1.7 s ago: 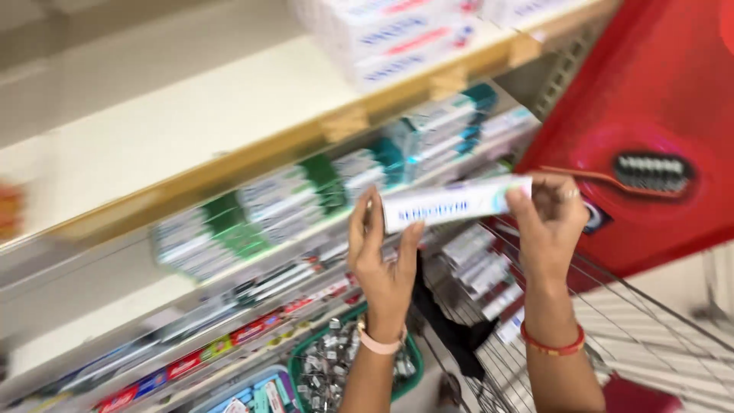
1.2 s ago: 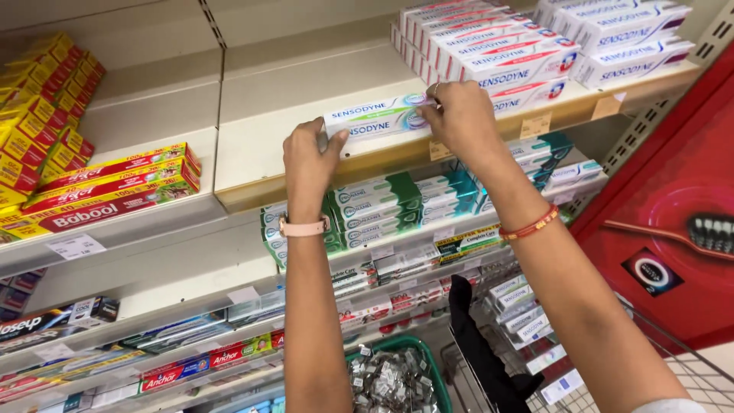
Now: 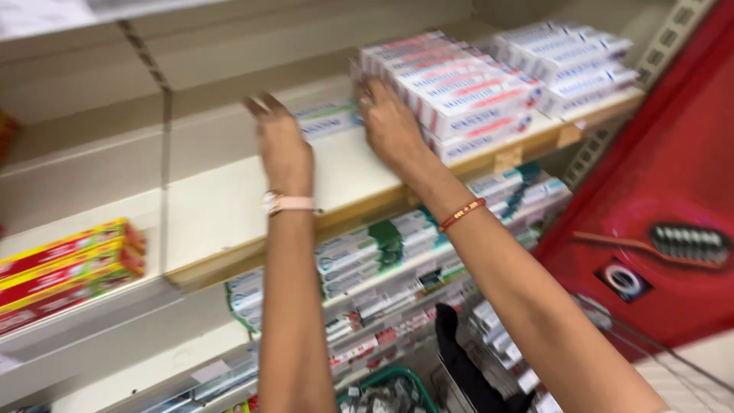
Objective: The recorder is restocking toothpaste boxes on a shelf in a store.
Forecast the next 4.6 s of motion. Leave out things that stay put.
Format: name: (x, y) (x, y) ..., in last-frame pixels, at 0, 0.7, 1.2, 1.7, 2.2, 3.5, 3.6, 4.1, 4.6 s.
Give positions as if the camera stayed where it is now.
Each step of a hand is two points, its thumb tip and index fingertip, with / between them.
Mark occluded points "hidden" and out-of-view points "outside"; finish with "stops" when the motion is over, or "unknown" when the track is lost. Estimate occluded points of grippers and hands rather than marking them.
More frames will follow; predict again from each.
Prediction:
white and green Sensodyne toothpaste box: (325, 120) hidden hidden hidden (291, 111) stops
white and green Sensodyne toothpaste box: (553, 378) (553, 378) (561, 377) (581, 375) (580, 320) (286, 132) (289, 133) (292, 128) (295, 128)
left hand: (288, 137)/(266, 97) (545, 357)/(551, 351) (545, 399)/(542, 377) (580, 350)/(561, 328) (552, 314)/(526, 283) (281, 162)/(250, 130) (282, 160)/(253, 128) (270, 150)/(237, 119) (267, 148)/(261, 127)
right hand: (373, 113)/(361, 92) (579, 369)/(581, 364) (542, 383)/(548, 389) (599, 391)/(582, 387) (609, 342)/(617, 317) (333, 129)/(316, 114) (333, 128)/(315, 108) (333, 124)/(322, 99) (341, 125)/(319, 94)

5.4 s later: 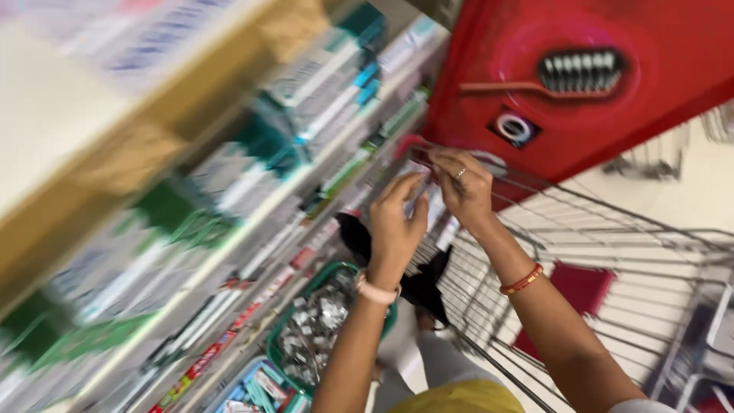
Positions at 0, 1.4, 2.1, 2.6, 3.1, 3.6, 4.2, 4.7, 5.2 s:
white and green Sensodyne toothpaste box: hidden (500, 193) (87, 260) outside outside outside stops
white and green Sensodyne toothpaste box: (441, 192) (441, 192) (441, 192) (441, 192) (441, 192) (441, 192) (441, 192) (467, 210) (491, 213)
left hand: (423, 196)/(421, 175) (485, 217)/(467, 185) (9, 379)/outside outside outside (65, 229)/outside (452, 238)/(434, 229) (457, 226)/(444, 229) (453, 231)/(451, 212)
right hand: (439, 170)/(434, 163) (512, 194)/(532, 180) (188, 243)/(156, 178) outside (13, 103)/outside (162, 202)/(118, 210) (459, 221)/(463, 207) (480, 204)/(485, 189) (524, 197)/(523, 181)

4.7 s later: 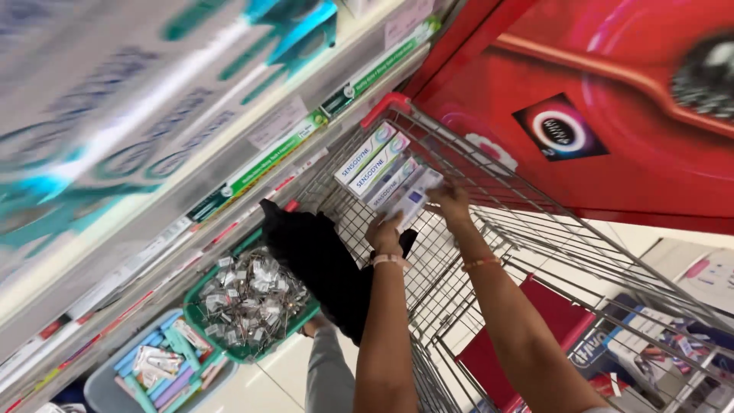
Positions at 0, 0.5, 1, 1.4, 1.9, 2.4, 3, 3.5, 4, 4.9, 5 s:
white and green Sensodyne toothpaste box: (412, 200) (365, 389) hidden hidden hidden hidden hidden hidden hidden hidden hidden
white and green Sensodyne toothpaste box: hidden hidden hidden hidden hidden hidden hidden hidden (404, 198) (418, 217) (422, 218)
left hand: (399, 212)/(385, 212) (354, 264)/(351, 243) unknown
right hand: (430, 193)/(440, 175) (460, 238)/(466, 214) unknown

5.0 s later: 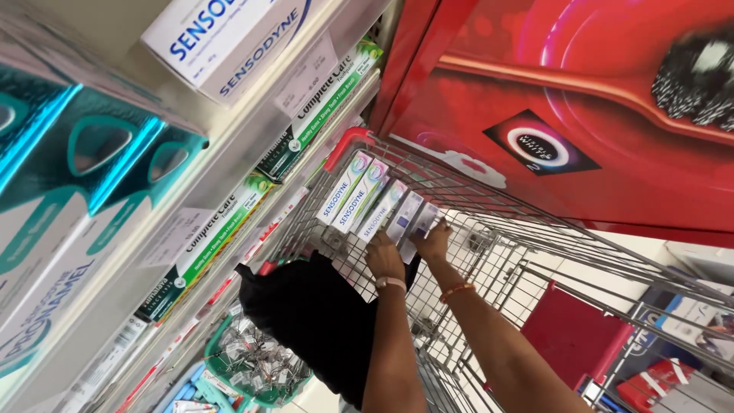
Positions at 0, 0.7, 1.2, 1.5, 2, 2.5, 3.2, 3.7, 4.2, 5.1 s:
white and green Sensodyne toothpaste box: (420, 231) (448, 295) hidden hidden hidden hidden hidden hidden hidden hidden
white and green Sensodyne toothpaste box: (404, 217) (404, 217) (404, 217) (404, 217) (404, 217) (404, 217) (404, 217) (404, 217) (425, 232) outside
left hand: (388, 246)/(380, 236) (429, 263)/(411, 223) unknown
right hand: (409, 237)/(435, 216) (470, 286)/(438, 266) outside unknown

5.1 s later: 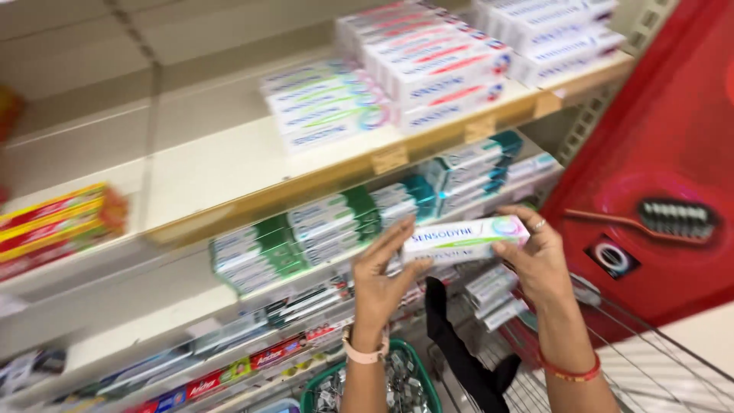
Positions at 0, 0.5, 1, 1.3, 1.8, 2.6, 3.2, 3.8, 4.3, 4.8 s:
white and green Sensodyne toothpaste box: (464, 239) (309, 145) (317, 143) (314, 138) (338, 149) stops
white and green Sensodyne toothpaste box: (490, 298) (490, 298) (490, 298) (490, 298) (490, 298) (490, 298) (509, 304) (447, 256) (241, 173) (247, 168)
left hand: (426, 261)/(411, 225) (281, 163)/(252, 124) (298, 156)/(267, 126) (294, 155)/(266, 128) (329, 161)/(279, 131) (507, 323)/(491, 301) (493, 312)/(487, 300) (419, 272)/(408, 240) (202, 196)/(176, 164) (221, 192)/(171, 163)
right hand: (495, 244)/(502, 212) (348, 137)/(339, 119) (326, 145)/(311, 115) (319, 144)/(309, 114) (343, 158)/(335, 120) (522, 314)/(517, 294) (531, 307)/(523, 294) (483, 265)/(469, 239) (267, 173)/(255, 145) (282, 182)/(249, 148)

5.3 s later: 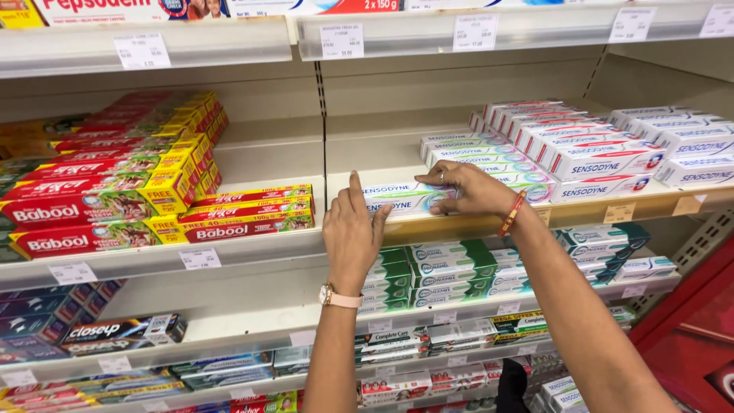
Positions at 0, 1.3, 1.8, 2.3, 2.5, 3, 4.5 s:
white and green Sensodyne toothpaste box: (409, 198) (399, 188) (402, 188) hidden hidden hidden hidden
left hand: (391, 204)/(352, 173) (377, 201)/(356, 174) (377, 204)/(349, 165) (581, 333)/(584, 316) outside/(610, 402) outside outside/(618, 395)
right hand: (434, 214)/(415, 179) (429, 194)/(409, 169) (434, 189)/(425, 153) (603, 318)/(605, 304) (625, 409)/(627, 403) outside outside

